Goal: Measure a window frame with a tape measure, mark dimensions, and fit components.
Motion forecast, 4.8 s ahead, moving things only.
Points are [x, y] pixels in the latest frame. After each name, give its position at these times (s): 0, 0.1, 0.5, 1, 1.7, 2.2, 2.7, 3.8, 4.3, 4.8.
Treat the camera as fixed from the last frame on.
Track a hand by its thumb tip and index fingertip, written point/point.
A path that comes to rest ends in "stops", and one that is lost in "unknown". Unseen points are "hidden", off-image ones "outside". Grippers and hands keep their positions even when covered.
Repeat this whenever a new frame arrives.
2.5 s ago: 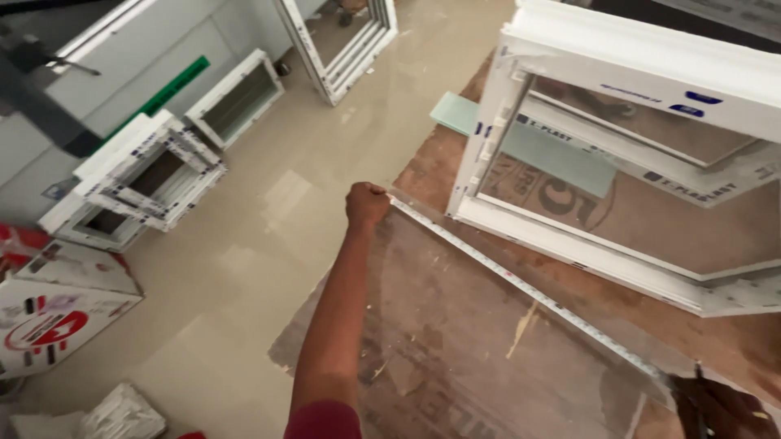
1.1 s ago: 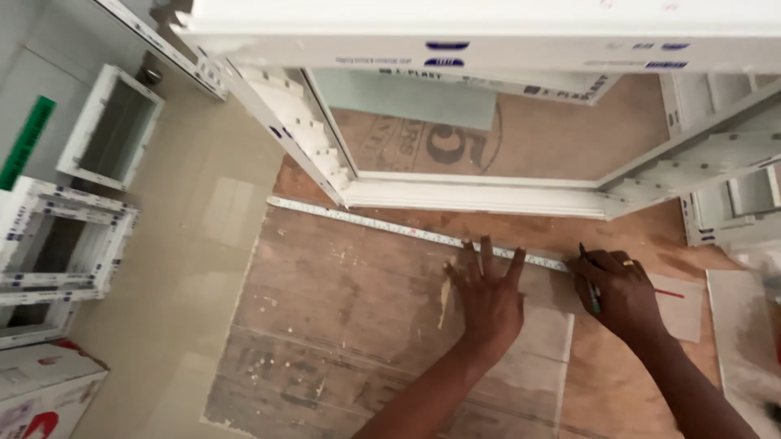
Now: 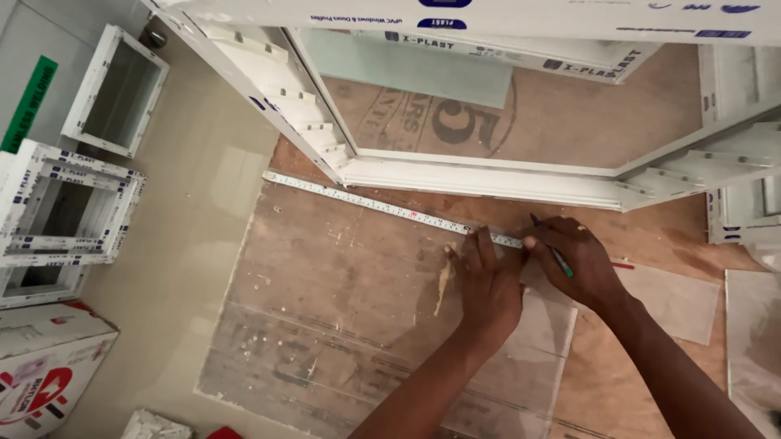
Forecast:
tape measure with white blade: [409, 215] [408, 215] [405, 212] [401, 212] [402, 210] [400, 213] [403, 212] [447, 235] [489, 269] [397, 357]
black marker pen with green end: [553, 248] [549, 247] [541, 236] [541, 235] [540, 235] [552, 247] [539, 265] [580, 367] [630, 419] [532, 422]
L-shaped clear plastic sheet: [397, 323] [397, 323] [397, 323] [397, 323] [397, 323] [397, 323] [397, 323] [415, 304] [416, 305] [413, 257]
left hand: [524, 283]/[523, 245] [526, 285]/[525, 242] [527, 288]/[528, 247] [524, 283]/[524, 243] [528, 283]/[525, 243] [520, 280]/[523, 243] [480, 291]/[479, 256] [279, 181]/[263, 178] [227, 209]/[216, 200] [176, 366]/[178, 355]
right hand: [530, 247]/[529, 234] [525, 235]/[520, 219] [519, 235]/[517, 226] [521, 243]/[519, 231] [519, 241]/[517, 227] [534, 244]/[533, 228] [526, 269]/[511, 246] [561, 359]/[562, 348] [621, 419]/[623, 398] [523, 429]/[520, 420]

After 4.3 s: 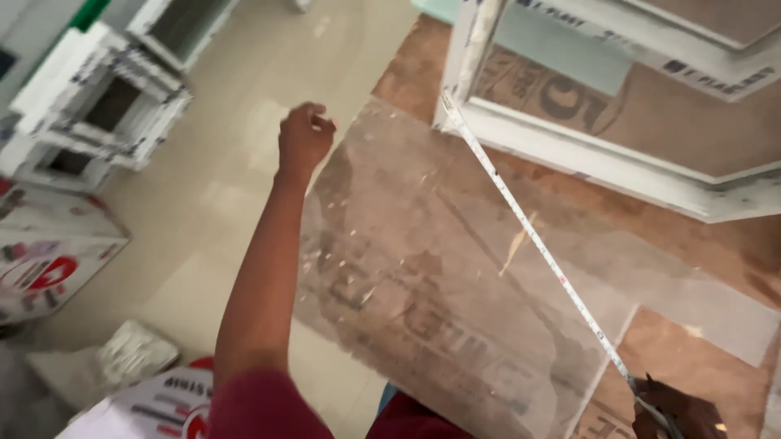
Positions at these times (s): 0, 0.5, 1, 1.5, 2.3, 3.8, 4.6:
tape measure with white blade: [545, 254] [432, 317] [413, 329] [416, 341] [439, 370] [570, 192] [550, 182]
black marker pen with green end: [663, 412] [558, 401] [537, 418] outside outside [664, 236] [663, 239]
L-shaped clear plastic sheet: [470, 268] [474, 225] [471, 226] [474, 232] [462, 233] [459, 245] [462, 241]
left hand: [333, 124]/[323, 113] [237, 262]/[240, 253] [249, 265]/[245, 261] [258, 261]/[254, 257] [253, 264]/[247, 262] outside/[483, 424] [501, 437]/[481, 420]
right hand: [652, 412]/[660, 392] [546, 407]/[546, 398] [533, 419]/[526, 412] outside/[521, 435] outside [634, 241]/[644, 239] [628, 242]/[640, 239]

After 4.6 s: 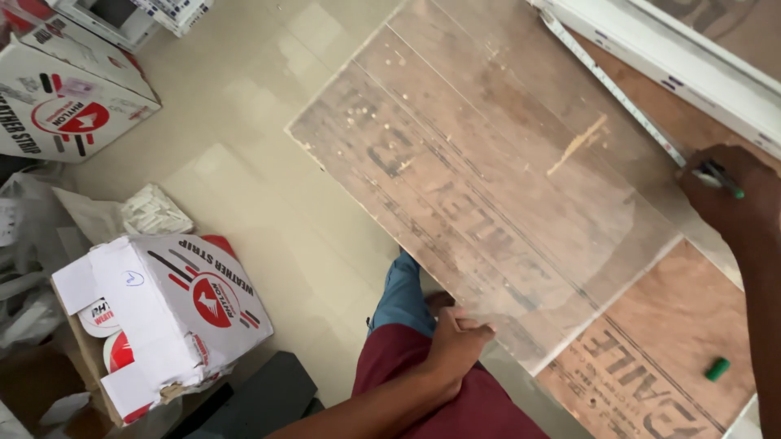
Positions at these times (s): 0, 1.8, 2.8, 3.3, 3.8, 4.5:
tape measure with white blade: [622, 100] [592, 228] hidden hidden [658, 124] [655, 119]
black marker pen with green end: [722, 179] hidden hidden hidden [708, 216] [698, 213]
L-shaped clear plastic sheet: [494, 171] [484, 106] [500, 93] stops
left hand: [492, 326]/[474, 313] outside outside outside outside outside
right hand: [683, 178]/[697, 177] [603, 296]/[612, 300] unknown

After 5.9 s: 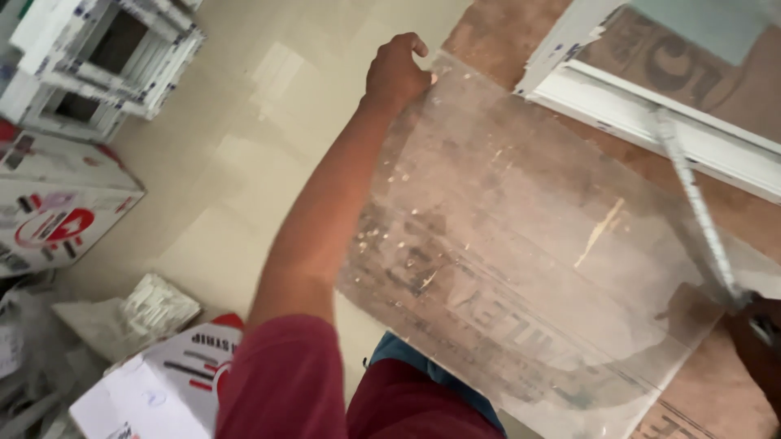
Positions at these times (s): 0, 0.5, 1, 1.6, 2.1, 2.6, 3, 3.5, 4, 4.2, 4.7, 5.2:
tape measure with white blade: hidden hidden hidden [384, 322] [366, 337] [368, 334] [385, 346] [446, 378] [444, 376] [443, 376] [440, 363] [437, 360]
black marker pen with green end: hidden hidden hidden [483, 407] [459, 408] [452, 417] [482, 438] outside outside stops
left hand: [432, 80]/[418, 56] [319, 261]/[308, 247] [301, 239]/[293, 230] [349, 279]/[331, 266] [306, 284]/[277, 272] [284, 252]/[283, 247] [287, 254]/[286, 251] [300, 256]/[297, 251] [299, 258]/[298, 255] [299, 257]/[297, 253] [354, 308]/[335, 305] [549, 432]/outside

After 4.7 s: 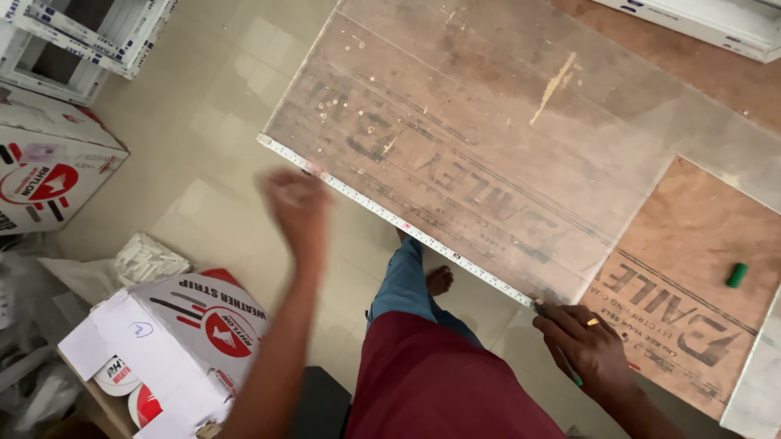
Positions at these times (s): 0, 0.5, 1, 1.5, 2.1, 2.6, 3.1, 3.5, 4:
tape measure with white blade: [405, 227] [405, 227] [392, 216] [387, 208] [386, 209] [387, 212] [378, 232] [539, 335] [664, 357]
black marker pen with green end: [564, 357] [562, 355] [537, 331] [526, 291] [524, 291] [539, 293] [556, 328] [638, 368] outside
left hand: [320, 179]/[302, 178] [510, 278]/[508, 299] [507, 279]/[507, 300] [502, 278]/[505, 299] [499, 280]/[503, 300] [503, 279]/[504, 300] [502, 289]/[499, 304] [548, 308]/[537, 302] [640, 323]/[641, 308]
right hand: [547, 333]/[540, 320] [546, 332]/[539, 319] [511, 313]/[508, 296] [505, 287]/[503, 272] [502, 287]/[501, 272] [512, 283]/[512, 270] [523, 327]/[536, 296] [578, 356]/[595, 323] outside

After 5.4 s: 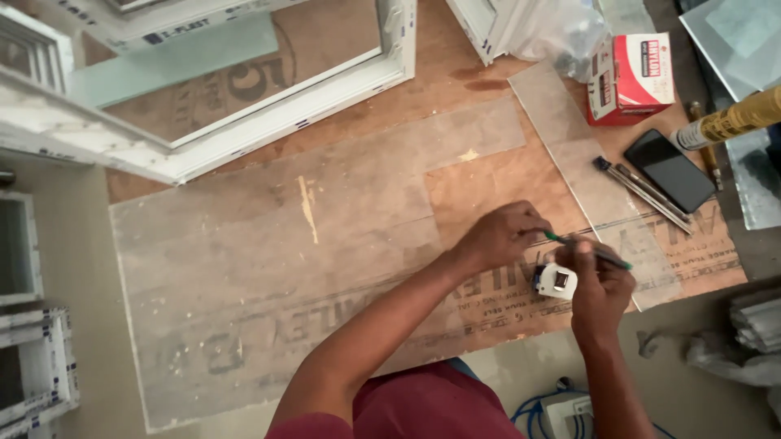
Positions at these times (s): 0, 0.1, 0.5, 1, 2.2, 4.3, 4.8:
black marker pen with green end: [596, 254] [595, 254] [523, 237] [457, 253] [457, 253] hidden hidden
green marker cap: [549, 234] [552, 241] [490, 255] [432, 277] [432, 277] hidden hidden
L-shaped clear plastic sheet: [293, 280] [293, 280] [293, 280] [293, 280] [293, 270] [333, 249] [308, 264]
left hand: [540, 237]/[548, 232] [539, 243]/[548, 238] [468, 286]/[463, 254] [140, 396]/[128, 382] outside/[125, 426] [101, 355]/[89, 341] [96, 355]/[87, 351]
right hand: [584, 244]/[577, 237] [580, 246]/[571, 239] [523, 233]/[527, 233] [496, 298]/[505, 279] [421, 379]/[412, 359] [462, 251]/[465, 251] unknown

